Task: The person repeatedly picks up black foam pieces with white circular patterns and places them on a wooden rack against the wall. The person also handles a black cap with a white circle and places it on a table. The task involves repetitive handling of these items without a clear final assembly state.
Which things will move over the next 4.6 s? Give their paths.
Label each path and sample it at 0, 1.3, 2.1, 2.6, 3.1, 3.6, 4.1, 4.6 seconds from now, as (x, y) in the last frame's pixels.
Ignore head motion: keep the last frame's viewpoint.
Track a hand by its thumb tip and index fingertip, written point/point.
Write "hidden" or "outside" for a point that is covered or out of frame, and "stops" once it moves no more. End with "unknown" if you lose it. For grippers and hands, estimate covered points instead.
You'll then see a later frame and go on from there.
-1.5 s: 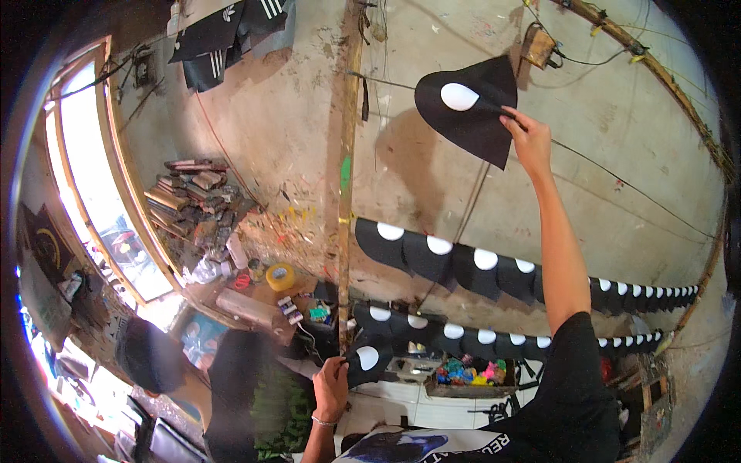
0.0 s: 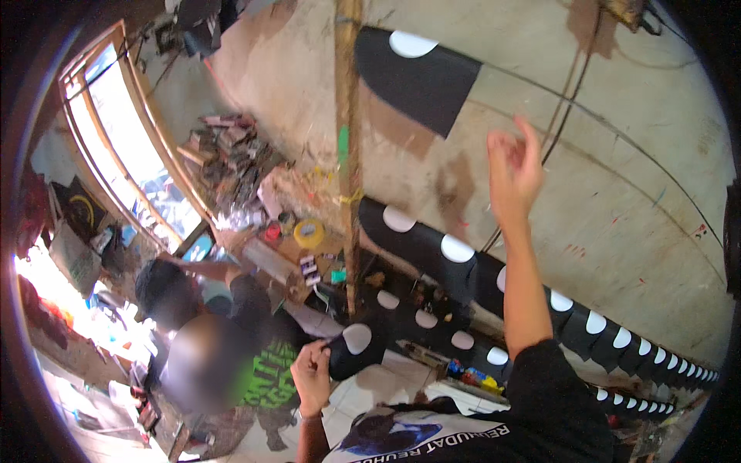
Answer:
black foam piece with white circle: (355, 345) (505, 105) hidden hidden hidden hidden hidden hidden
black foam piece with white circle: hidden hidden (174, 389) (174, 389) (175, 389) (117, 409) (147, 451) (139, 454)
black foam piece with white circle: hidden hidden hidden hidden hidden (153, 370) (153, 370) (189, 390)
left hand: (326, 352)/(323, 348) (339, 365)/(341, 363) (296, 440)/(295, 437) outside outside outside (159, 460)/(162, 460) outside
right hand: (482, 151)/(502, 128) (546, 103)/(559, 88) (378, 352)/(377, 348) (245, 447)/(247, 447) (206, 393)/(208, 395) (148, 416)/(149, 413) (178, 430)/(182, 431) (213, 397)/(218, 400)

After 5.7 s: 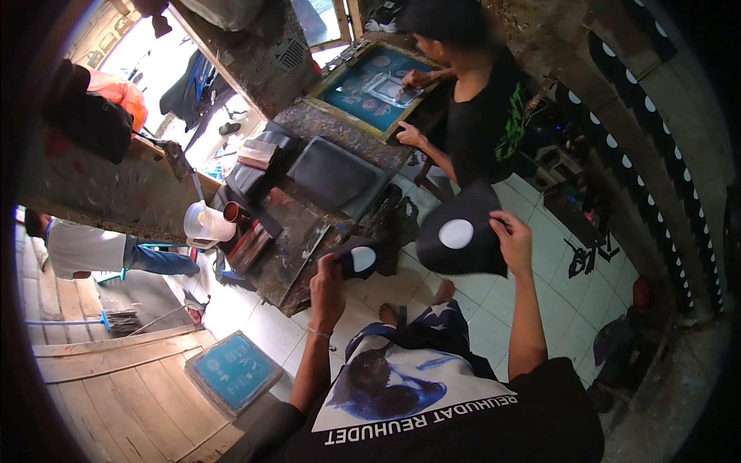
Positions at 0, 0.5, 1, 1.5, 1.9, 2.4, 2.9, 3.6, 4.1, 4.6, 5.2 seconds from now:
black foam piece with white circle: (362, 258) (599, 218) (645, 155) (638, 129) (632, 140) (638, 132) (655, 122) hidden hidden hidden hidden
black foam piece with white circle: (460, 234) (612, 271) (680, 171) hidden (679, 61) (681, 63) (681, 63) (681, 63) (681, 63) hidden hidden
left hand: (337, 268)/(334, 257) (533, 223)/(536, 217) (586, 147)/(585, 144) (593, 127)/(591, 125) (595, 143)/(593, 142) (609, 135)/(605, 133) (600, 137)/(598, 132) (612, 141)/(608, 142) (619, 161)/(617, 161) (668, 158)/(660, 150) (720, 307)/(719, 255)
right hand: (491, 224)/(495, 211) (618, 277)/(620, 278) (690, 195)/(688, 197) unknown

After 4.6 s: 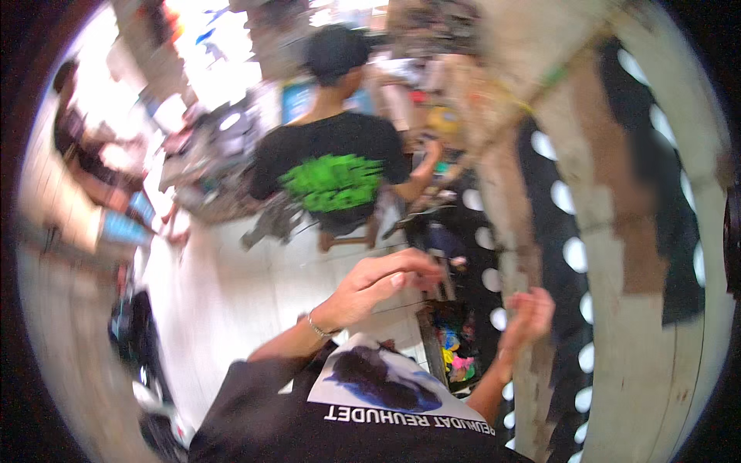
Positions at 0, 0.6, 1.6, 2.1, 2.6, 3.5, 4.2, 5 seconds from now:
black foam piece with white circle: (229, 122) (229, 122) (226, 119) (165, 137) (156, 142) (149, 135) (136, 157) (173, 165)
black foam piece with white circle: hidden hidden hidden hidden hidden (315, 111) (238, 138) (214, 215)
left hand: (404, 279)/(434, 273) (49, 252)/(72, 246) (171, 285)/(173, 292) (158, 153)/(166, 154) (153, 141)/(156, 139) (134, 138)/(135, 139) (119, 161)/(120, 162) (182, 155)/(184, 154)
right hand: (533, 299)/(536, 291) (277, 267)/(278, 263) (228, 131)/(231, 136) (180, 141)/(184, 142) (187, 154)/(188, 157) (248, 155)/(248, 157) (234, 150)/(237, 158) (222, 230)/(234, 232)

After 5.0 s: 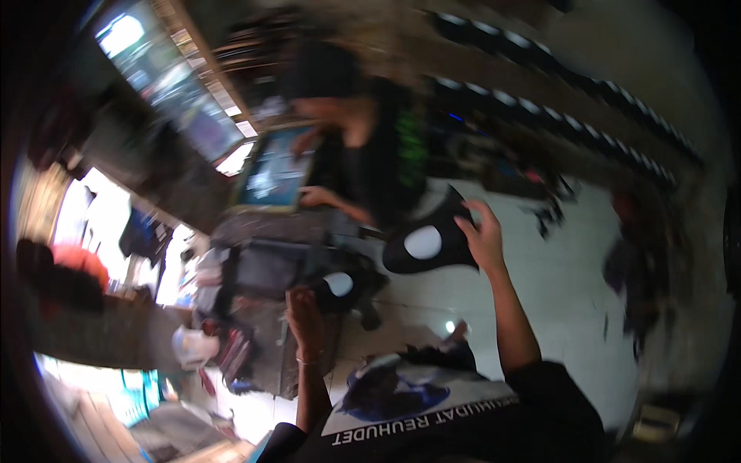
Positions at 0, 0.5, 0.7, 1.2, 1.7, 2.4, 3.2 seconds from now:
black foam piece with white circle: (338, 287) (501, 209) (510, 180) (515, 116) (528, 123) (548, 95) (609, 37)
black foam piece with white circle: (430, 242) (599, 232) (611, 230) (608, 23) (578, 6) (584, 5) (584, 5)
left hand: (308, 293)/(306, 292) (478, 190)/(474, 189) (492, 163)/(489, 161) (500, 111)/(497, 108) (515, 120)/(514, 121) (540, 97)/(535, 96) (543, 119)/(538, 120)
right hand: (462, 220)/(467, 206) (606, 233)/(605, 230) (614, 224)/(615, 224) (629, 41)/(628, 35) (590, 9)/(588, 1) (558, 85)/(543, 82) (628, 46)/(626, 41)

